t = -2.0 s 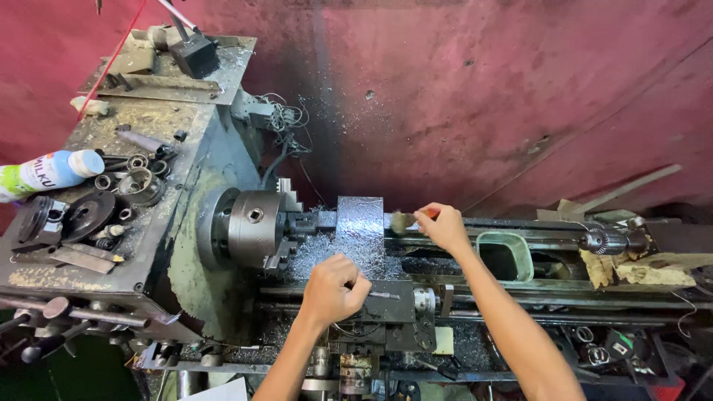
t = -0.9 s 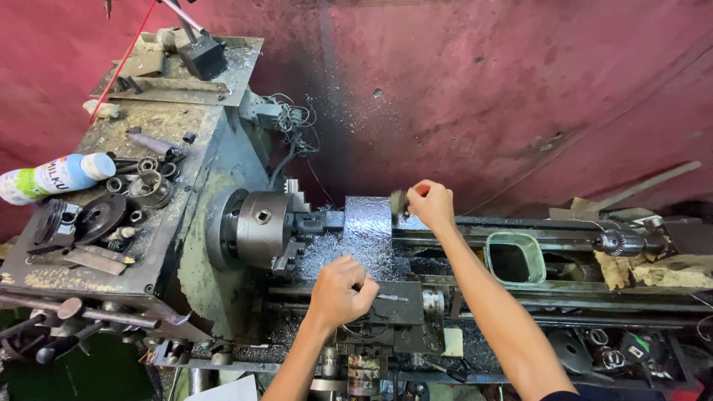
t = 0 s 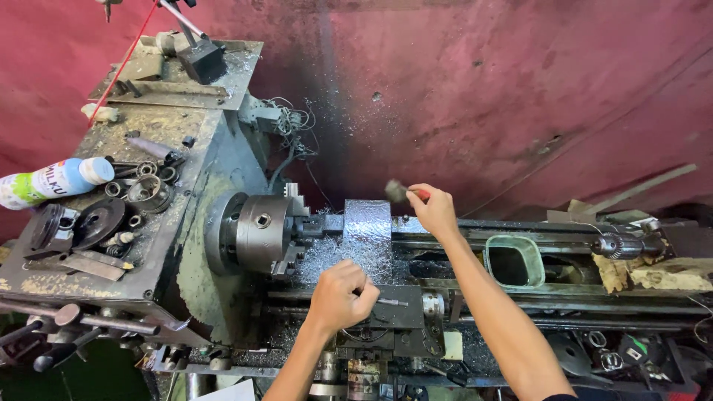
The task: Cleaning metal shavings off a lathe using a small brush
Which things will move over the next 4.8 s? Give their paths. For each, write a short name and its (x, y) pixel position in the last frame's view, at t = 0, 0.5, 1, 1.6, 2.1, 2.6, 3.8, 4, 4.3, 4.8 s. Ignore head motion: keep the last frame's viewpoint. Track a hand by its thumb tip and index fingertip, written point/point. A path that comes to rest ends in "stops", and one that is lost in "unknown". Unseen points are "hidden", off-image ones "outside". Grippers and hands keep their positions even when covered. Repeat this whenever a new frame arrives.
small red-handled brush: (407, 193) (416, 241) (415, 247) (423, 247) (420, 246) (422, 247) (436, 254) (423, 259) stops
right hand: (409, 194)/(409, 190) (420, 236)/(421, 249) (410, 248)/(416, 255) (417, 246)/(425, 254) (422, 242)/(427, 253) (422, 245)/(426, 254) (427, 246)/(428, 250) (425, 256)/(427, 261) (426, 247)/(428, 254) (427, 254)/(433, 267)

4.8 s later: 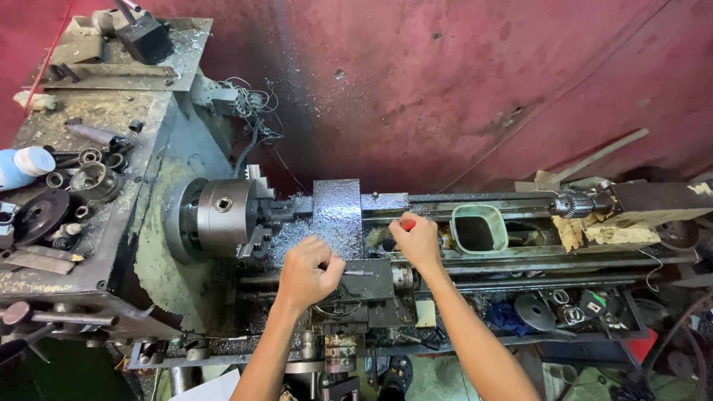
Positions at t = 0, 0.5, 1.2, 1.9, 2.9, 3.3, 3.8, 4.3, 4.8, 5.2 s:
small red-handled brush: (391, 228) (385, 219) (388, 218) (389, 225) (382, 224) (388, 229) (365, 207) (365, 213) (354, 209) (354, 202)
right hand: (393, 227)/(399, 238) (382, 221)/(385, 220) (389, 217)/(389, 217) (389, 226)/(391, 225) (383, 220)/(385, 225) (390, 225)/(394, 229) (366, 205)/(368, 205) (367, 211)/(371, 215) (356, 207)/(359, 207) (354, 202)/(357, 200)

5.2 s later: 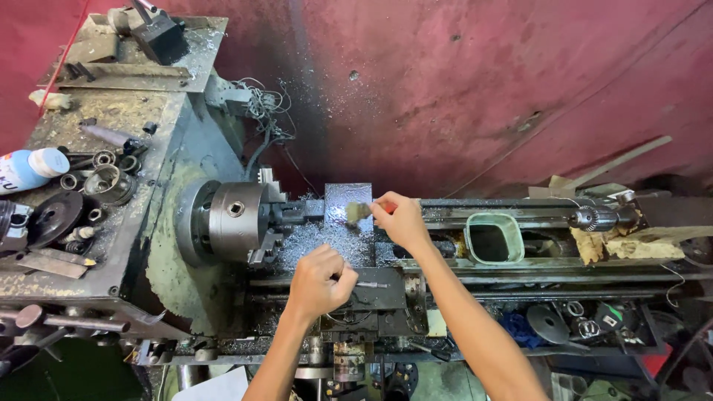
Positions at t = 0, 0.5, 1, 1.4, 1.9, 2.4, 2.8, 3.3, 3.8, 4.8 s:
small red-handled brush: (369, 209) (385, 220) (393, 222) (402, 225) (394, 230) (408, 229) (404, 238) (413, 231) (412, 237) (410, 226)
right hand: (369, 210)/(372, 207) (388, 217)/(390, 218) (394, 220)/(397, 221) (405, 222)/(407, 230) (395, 227)/(397, 230) (409, 227)/(413, 232) (402, 235)/(406, 239) (414, 229)/(415, 234) (415, 232)/(417, 237) (414, 226)/(412, 226)

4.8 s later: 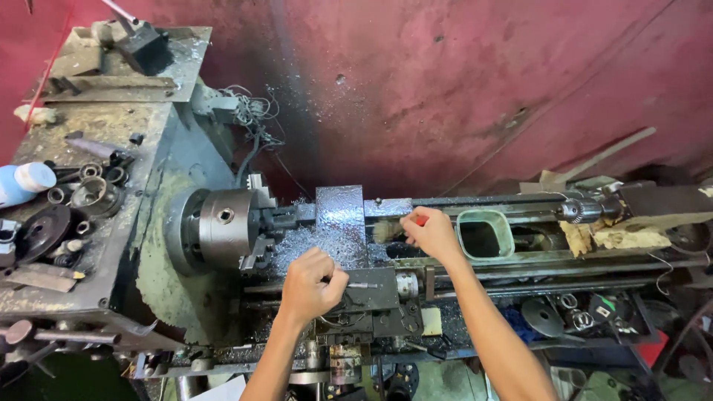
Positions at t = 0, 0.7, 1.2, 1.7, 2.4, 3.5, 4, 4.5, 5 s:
small red-handled brush: (400, 226) (403, 233) (410, 227) (404, 229) (401, 241) (422, 240) (437, 239) (433, 244) (422, 242)
left hand: (338, 265)/(325, 288) (340, 267)/(324, 288) (340, 259)/(323, 281) (339, 258)/(322, 281) stops
right hand: (404, 226)/(402, 226) (407, 227)/(405, 233) (416, 224)/(414, 230) (410, 226)/(408, 232) (407, 240)/(405, 245) (429, 242)/(426, 244) (443, 239)/(440, 242) (442, 246)/(438, 247) (428, 243)/(424, 243)

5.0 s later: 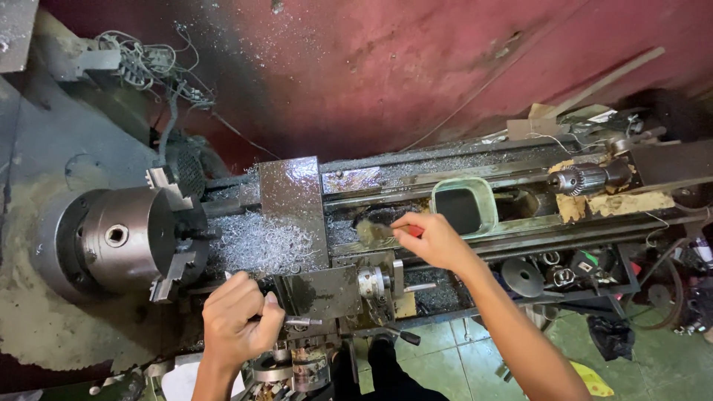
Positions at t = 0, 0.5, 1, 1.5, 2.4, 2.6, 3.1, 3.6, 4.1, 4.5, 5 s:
small red-handled brush: (389, 232) (373, 233) (385, 226) (386, 221) (370, 228) (357, 216) (363, 218) (371, 220) (375, 224) (391, 220) (393, 225)
left hand: (269, 291)/(247, 328) (271, 297)/(255, 331) (271, 296)/(252, 329) (271, 296)/(256, 327) (269, 295)/(251, 324) (268, 297)/(253, 324) (269, 296)/(255, 323) (268, 297)/(249, 328) (272, 299)/(262, 327) stops
right hand: (396, 234)/(392, 232) (378, 232)/(374, 233) (392, 228)/(390, 228) (392, 221)/(392, 222) (377, 226)/(378, 229) (365, 211)/(363, 217) (367, 214)/(370, 217) (376, 220)/(380, 224) (382, 224)/(381, 225) (396, 220)/(396, 220) (399, 229)/(396, 222)

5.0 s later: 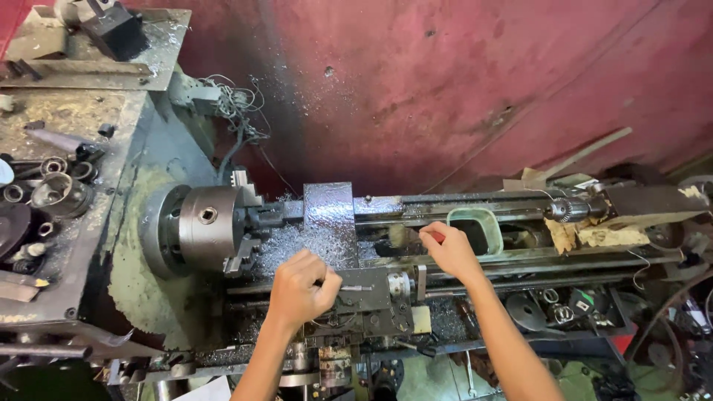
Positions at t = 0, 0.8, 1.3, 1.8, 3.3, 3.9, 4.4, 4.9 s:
small red-handled brush: (416, 236) (437, 249) (444, 250) (451, 264) (432, 190) (434, 201) (442, 195) (442, 191)
right hand: (421, 239)/(418, 235) (440, 249)/(439, 247) (448, 249)/(447, 247) (455, 271)/(453, 265) (436, 187)/(437, 185) (437, 194)/(438, 195) (444, 196)/(444, 191) (444, 190)/(445, 188)

